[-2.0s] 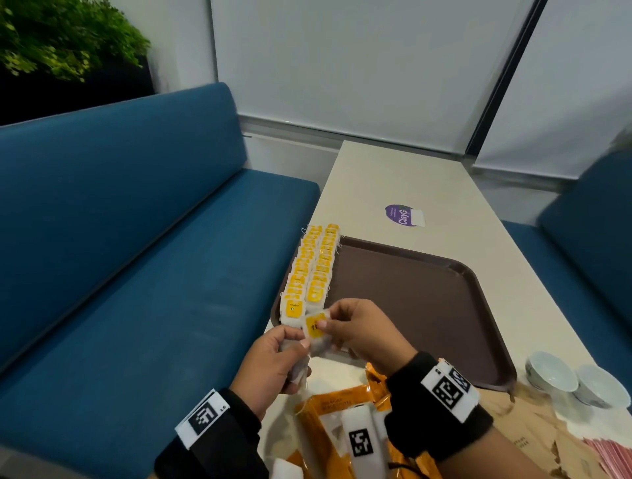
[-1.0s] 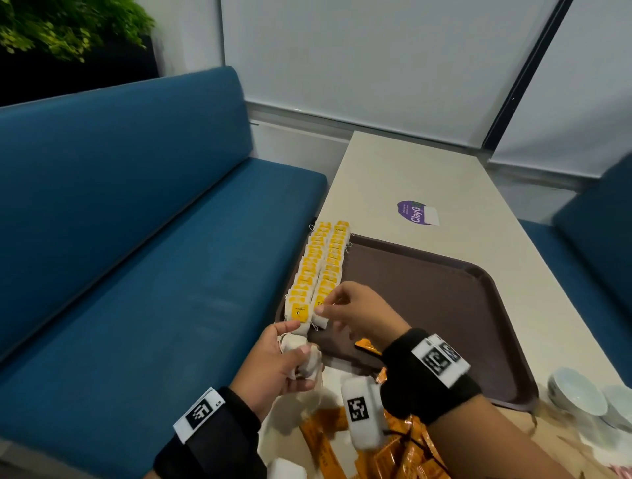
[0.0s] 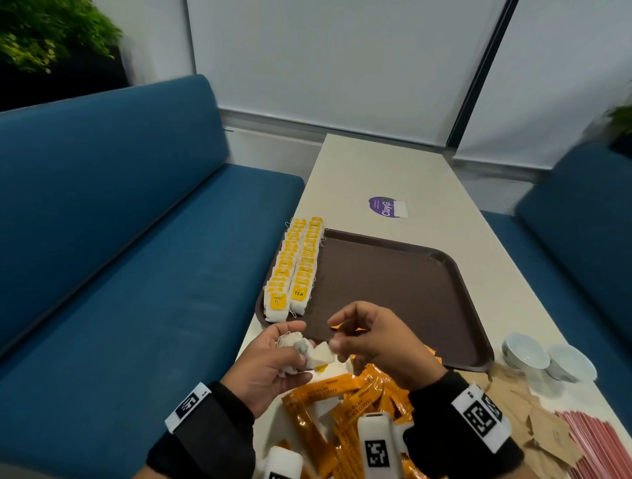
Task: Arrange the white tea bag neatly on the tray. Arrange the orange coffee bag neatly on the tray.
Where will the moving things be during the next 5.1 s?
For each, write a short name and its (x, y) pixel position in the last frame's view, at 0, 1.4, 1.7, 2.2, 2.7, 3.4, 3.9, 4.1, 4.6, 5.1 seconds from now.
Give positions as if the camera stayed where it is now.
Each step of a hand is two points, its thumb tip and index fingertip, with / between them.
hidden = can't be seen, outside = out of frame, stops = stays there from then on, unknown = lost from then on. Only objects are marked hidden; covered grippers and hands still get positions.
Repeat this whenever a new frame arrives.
white tea bag with yellow tag: (320, 356) (296, 305) (292, 301) (292, 301) (292, 301) hidden hidden hidden hidden hidden
white tea bag with yellow tag: (292, 347) (269, 347) (281, 342) (289, 360) (290, 326) (291, 310) stops
orange coffee sachet: hidden hidden hidden hidden hidden hidden (357, 331) (357, 331) (337, 326) (365, 330)
left hand: (305, 361)/(310, 327) (272, 335)/(281, 332) (282, 332)/(283, 319) (298, 348)/(307, 325) (277, 327)/(283, 321) (274, 341)/(271, 314) (302, 374)/(297, 323) (313, 438)/(318, 353) (315, 476)/(313, 373) (314, 466)/(328, 363)
right hand: (329, 346)/(329, 325) (299, 296)/(307, 288) (298, 318)/(293, 311) (299, 353)/(291, 338) (296, 321)/(300, 318) (290, 306)/(292, 301) (347, 302)/(353, 280) (381, 340)/(378, 320) (344, 342)/(356, 320) (377, 346)/(375, 327)

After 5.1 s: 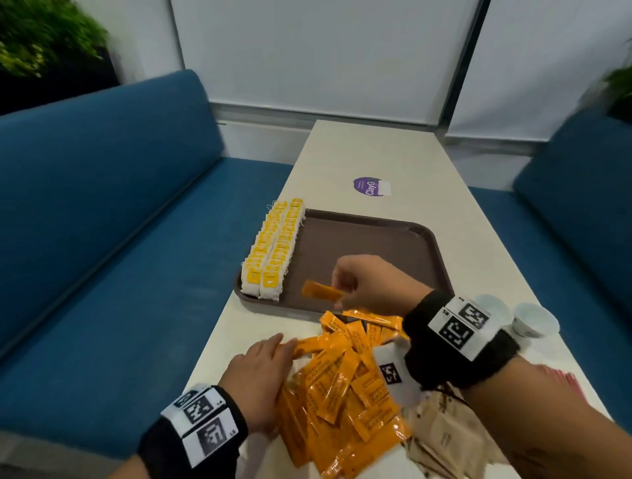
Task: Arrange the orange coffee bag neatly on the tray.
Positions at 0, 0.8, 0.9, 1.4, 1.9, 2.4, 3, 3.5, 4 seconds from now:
bunch of orange coffee sachets: hidden (312, 367) (312, 367) (298, 391) (291, 380) (271, 373) (324, 318) (260, 329) (250, 347)
left hand: (283, 416)/(297, 327) (297, 384)/(303, 342) (300, 388)/(299, 337) (302, 444)/(299, 341) (285, 414)/(298, 344) (291, 368)/(287, 329) (349, 306)/(347, 314) (275, 301)/(282, 292) (274, 318)/(279, 309)
right hand: (334, 305)/(333, 289) (341, 404)/(337, 362) (340, 403)/(334, 360) (370, 474)/(354, 385) (358, 418)/(356, 400) (359, 396)/(362, 390) (309, 336)/(321, 314) outside/(315, 392) (318, 424)/(318, 394)

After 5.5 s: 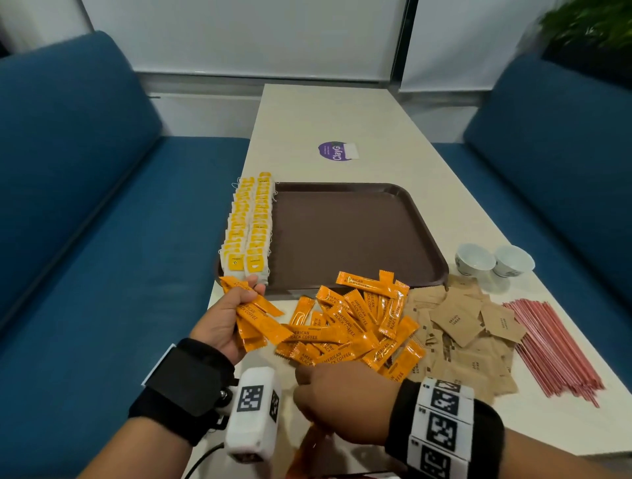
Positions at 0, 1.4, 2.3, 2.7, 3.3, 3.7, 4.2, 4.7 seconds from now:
bunch of orange coffee sachets: (253, 314) (300, 315) (300, 334) (310, 328) (269, 306) (257, 280) hidden hidden
orange coffee sachet: hidden hidden (394, 384) (388, 380) (416, 186) (332, 179) (295, 188) (293, 191)
left hand: (259, 293)/(262, 278) (314, 279)/(320, 283) (318, 292)/(320, 304) (333, 297)/(333, 302) (288, 269)/(288, 263) (277, 255)/(278, 255) unknown
right hand: (320, 402)/(310, 399) (304, 352)/(297, 301) (402, 361)/(379, 355) (398, 366)/(389, 356) (432, 199)/(434, 194) (357, 177)/(351, 178) (314, 182)/(312, 181) (311, 180)/(315, 177)

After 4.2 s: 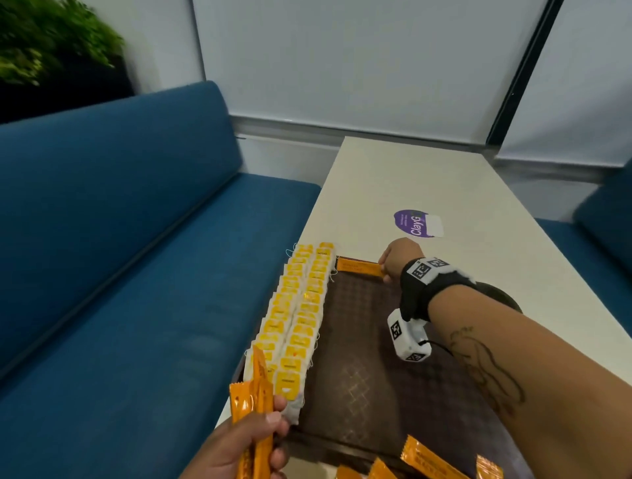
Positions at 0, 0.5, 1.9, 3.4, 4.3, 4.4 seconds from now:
bunch of orange coffee sachets: hidden hidden (323, 461) (268, 421) stops
orange coffee sachet: hidden hidden (339, 365) (362, 271) (355, 272) (355, 272)
right hand: (384, 265)/(382, 261) (381, 259)/(387, 255) (369, 406)/(357, 396) (389, 273)/(385, 276) (370, 275)/(376, 281) (366, 278)/(375, 282)

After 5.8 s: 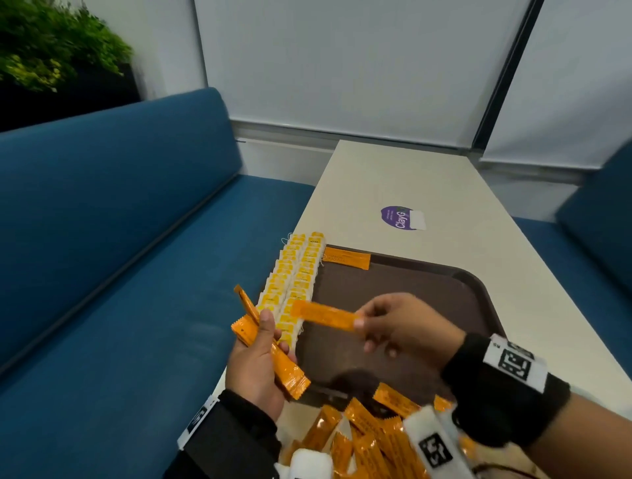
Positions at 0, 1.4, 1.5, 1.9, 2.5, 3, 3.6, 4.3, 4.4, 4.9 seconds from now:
bunch of orange coffee sachets: (271, 352) (268, 361) (269, 363) (267, 364) (268, 363) (269, 362) (277, 360) (314, 405) (309, 399) (281, 370)
orange coffee sachet: (326, 315) (342, 264) stops
orange coffee sachet: hidden hidden hidden hidden hidden hidden hidden (329, 356) (326, 354) (350, 263)
left hand: (268, 305)/(277, 313) (266, 314)/(279, 322) (267, 316)/(280, 322) (266, 317)/(275, 323) (268, 317)/(279, 324) (271, 315)/(280, 324) (278, 312)/(299, 317) (343, 360)/(343, 351) (337, 354)/(334, 343) (280, 309)/(299, 324)
right hand: (355, 323)/(354, 322) (350, 270)/(363, 274) (349, 271)/(364, 273) (347, 264)/(367, 264) (350, 264)/(362, 261) (346, 270)/(365, 261) (349, 266)/(362, 256) (323, 340)/(331, 345) (322, 341)/(332, 343) (376, 264)/(372, 261)

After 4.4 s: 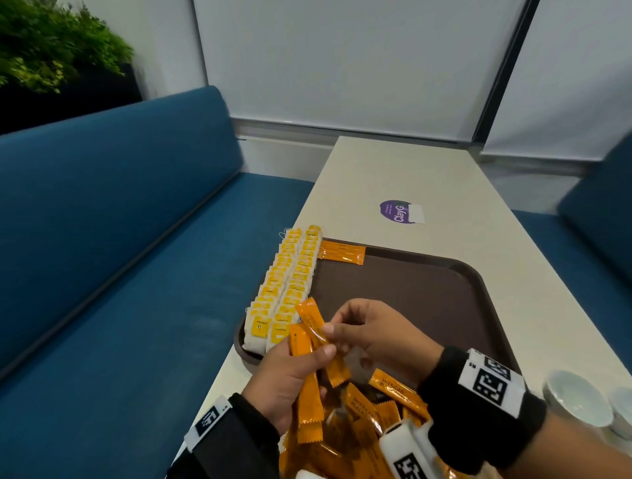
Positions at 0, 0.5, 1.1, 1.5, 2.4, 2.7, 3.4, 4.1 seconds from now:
bunch of orange coffee sachets: (306, 383) (280, 357) (270, 347) (284, 350) (300, 364) (292, 353) (290, 361) (276, 353)
orange coffee sachet: (322, 341) (348, 256) (338, 261) stops
orange coffee sachet: hidden hidden hidden (284, 325) (321, 331) (314, 332) (303, 318) (339, 264)
left hand: (333, 341)/(330, 330) (277, 298)/(296, 314) (287, 323)/(291, 308) (292, 326)/(299, 316) (308, 317)/(314, 298) (307, 312)/(307, 310) (305, 319)/(304, 315) (288, 338)/(293, 311)
right hand: (318, 327)/(327, 330) (372, 255)/(369, 253) (353, 256)/(357, 264) (354, 262)/(361, 265) (342, 345)/(333, 339) (337, 333)/(331, 330) (329, 340)/(327, 329) (362, 263)/(360, 267)

